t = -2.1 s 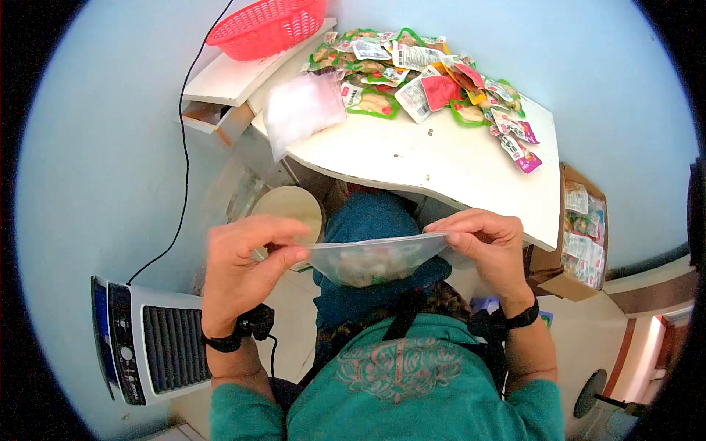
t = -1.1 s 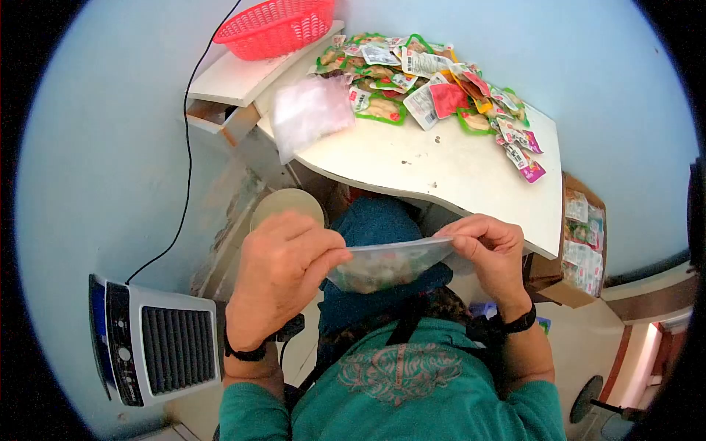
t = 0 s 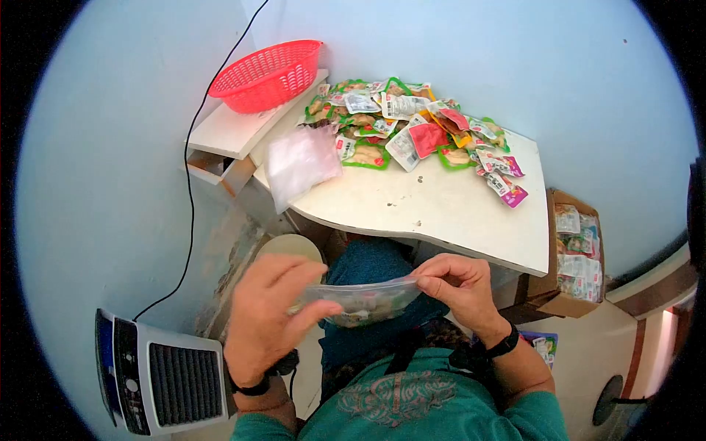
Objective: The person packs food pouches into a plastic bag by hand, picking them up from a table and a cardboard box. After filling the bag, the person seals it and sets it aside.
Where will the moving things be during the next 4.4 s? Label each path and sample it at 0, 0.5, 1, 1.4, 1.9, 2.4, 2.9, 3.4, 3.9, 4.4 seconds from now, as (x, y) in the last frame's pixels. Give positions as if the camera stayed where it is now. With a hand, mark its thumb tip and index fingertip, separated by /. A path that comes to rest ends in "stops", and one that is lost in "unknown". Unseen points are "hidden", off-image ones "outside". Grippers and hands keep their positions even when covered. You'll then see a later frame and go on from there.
clear zip bag filled with green food pouches: (364, 302) (378, 305) (371, 303) (360, 314) (355, 319) (468, 273) (588, 254) (565, 239) (566, 229) (568, 223)
left hand: (335, 301)/(318, 274) (354, 303)/(347, 296) (349, 279)/(343, 279) (362, 297)/(359, 295) (363, 295)/(361, 288) (392, 276)/(392, 289) (395, 252)/(391, 267) (404, 249)/(400, 264) (403, 249)/(396, 264) (404, 250)/(394, 262)
right hand: (419, 283)/(417, 283) (408, 305)/(398, 264) (387, 336)/(373, 321) (397, 328)/(394, 294) (387, 329)/(373, 302) (503, 266)/(494, 257) (599, 262)/(595, 258) (568, 250)/(565, 257) (567, 260)/(570, 237) (573, 208)/(574, 200)

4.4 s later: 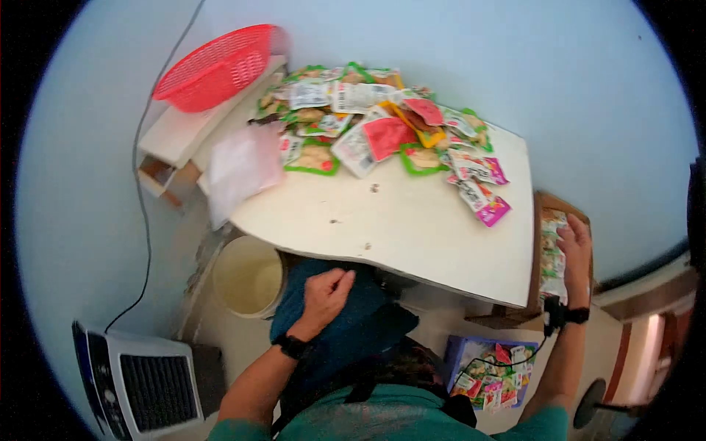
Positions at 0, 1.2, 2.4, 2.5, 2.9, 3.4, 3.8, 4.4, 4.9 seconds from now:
stack of empty clear zip bags: (245, 165) (245, 165) (244, 158) (244, 158) (245, 159) (243, 164) (227, 170) (222, 174) (221, 175)
left hand: (352, 274)/(341, 287) (269, 202)/(238, 170) (271, 174)/(231, 163) (267, 172)/(231, 163) (248, 171)/(235, 162) (218, 161)/(220, 167) (178, 177)/(188, 176) (179, 188)/(179, 183) (178, 246)/(201, 235)
right hand: (565, 228)/(567, 216) (484, 135)/(460, 131) (480, 138)/(461, 135) (479, 138)/(460, 136) (479, 138)/(461, 136) (480, 139)/(463, 137) (483, 139)/(464, 136) stops

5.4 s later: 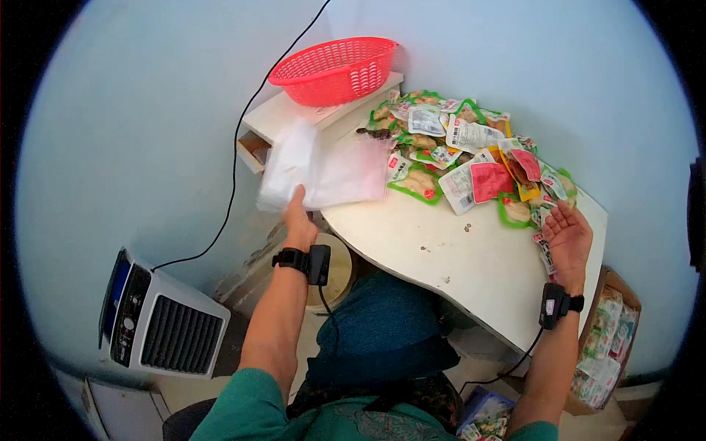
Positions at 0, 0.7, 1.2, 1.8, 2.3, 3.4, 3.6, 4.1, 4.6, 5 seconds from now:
stack of empty clear zip bags: (324, 170) (340, 163) (337, 172) (340, 170) (354, 170) (363, 179) (365, 179) (361, 178) stops
left hand: (300, 183)/(301, 184) (297, 171)/(310, 162) (293, 175)/(303, 167) (287, 172)/(307, 162) (312, 161)/(327, 159) (355, 171)/(342, 151) (359, 173)/(343, 152) (347, 169)/(333, 145) (373, 199)/(362, 177) (347, 164)/(349, 175)

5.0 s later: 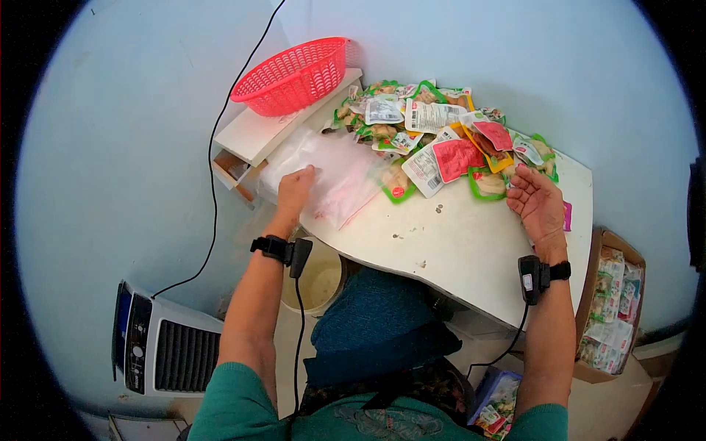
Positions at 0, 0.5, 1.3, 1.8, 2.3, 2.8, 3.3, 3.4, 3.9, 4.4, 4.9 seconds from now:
single clear zip bag with red seal: hidden hidden hidden hidden hidden hidden hidden hidden (333, 169) (351, 155) (440, 199)
left hand: (311, 166)/(316, 176) (282, 152)/(291, 158) (280, 169)/(266, 153) (322, 179)/(309, 162) (317, 179)/(303, 163) (358, 190)/(350, 177) (329, 168)/(326, 170) (325, 165)/(320, 168) (340, 187)/(337, 187) (354, 185)/(353, 182) (460, 243)/(459, 238)
right hand: (535, 170)/(520, 169) (533, 170)/(517, 169) (533, 170)/(517, 170) (533, 171)/(517, 169) (533, 171)/(515, 171) (533, 171)/(518, 171) (534, 170)/(519, 169) (534, 170)/(519, 170) (534, 170)/(518, 170) (531, 171)/(515, 171) (492, 222)/(485, 221)

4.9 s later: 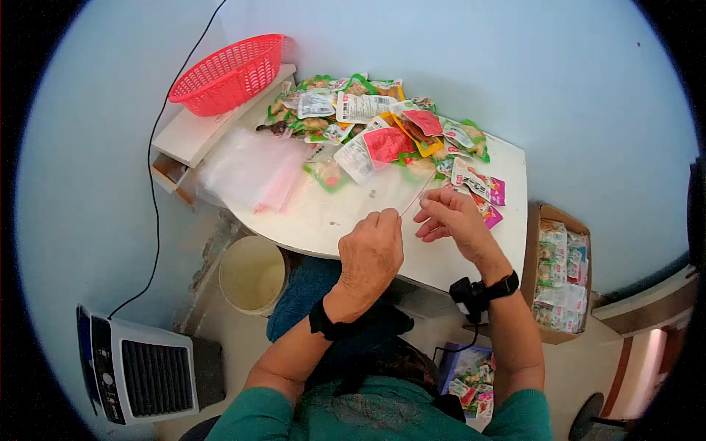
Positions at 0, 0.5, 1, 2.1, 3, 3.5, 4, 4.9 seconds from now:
single clear zip bag with red seal: (373, 183) (393, 198) (387, 220) (391, 223) (408, 220) (403, 221) (412, 223) (394, 218)
purple and white food pouch: (483, 211) (483, 211) (483, 211) (472, 208) (483, 251) (459, 248) (388, 230) (366, 222)
left hand: (396, 222)/(394, 218) (391, 222)/(388, 219) (407, 245)/(401, 229) (407, 245)/(408, 233) (419, 229)/(416, 226) (427, 230)/(425, 227) (443, 240)/(440, 237) (444, 245)/(440, 240)
right hand: (424, 200)/(418, 201) (443, 226)/(449, 208) (416, 250)/(411, 228) (486, 217)/(499, 230) (514, 261)/(521, 254) (481, 256)/(483, 234) (433, 237)/(430, 217) (417, 246)/(413, 231)

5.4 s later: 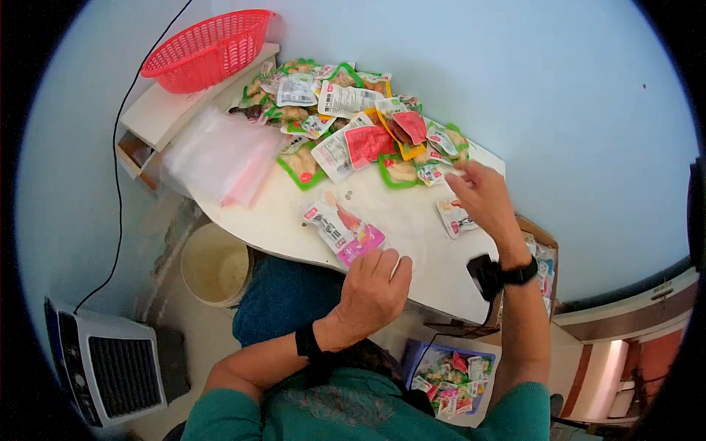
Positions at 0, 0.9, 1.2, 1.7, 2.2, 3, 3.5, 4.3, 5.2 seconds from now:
red and white food pouch: (407, 125) (492, 171) (485, 268) (448, 273) (417, 245) (351, 233) (344, 229) stops
right hand: (451, 175)/(455, 174) (520, 188)/(510, 184) (510, 287)/(510, 270) (468, 293)/(461, 276) (439, 268)/(432, 254) (386, 253)/(388, 230) (381, 260)/(384, 226) (451, 192)/(452, 200) (436, 175)/(445, 177)

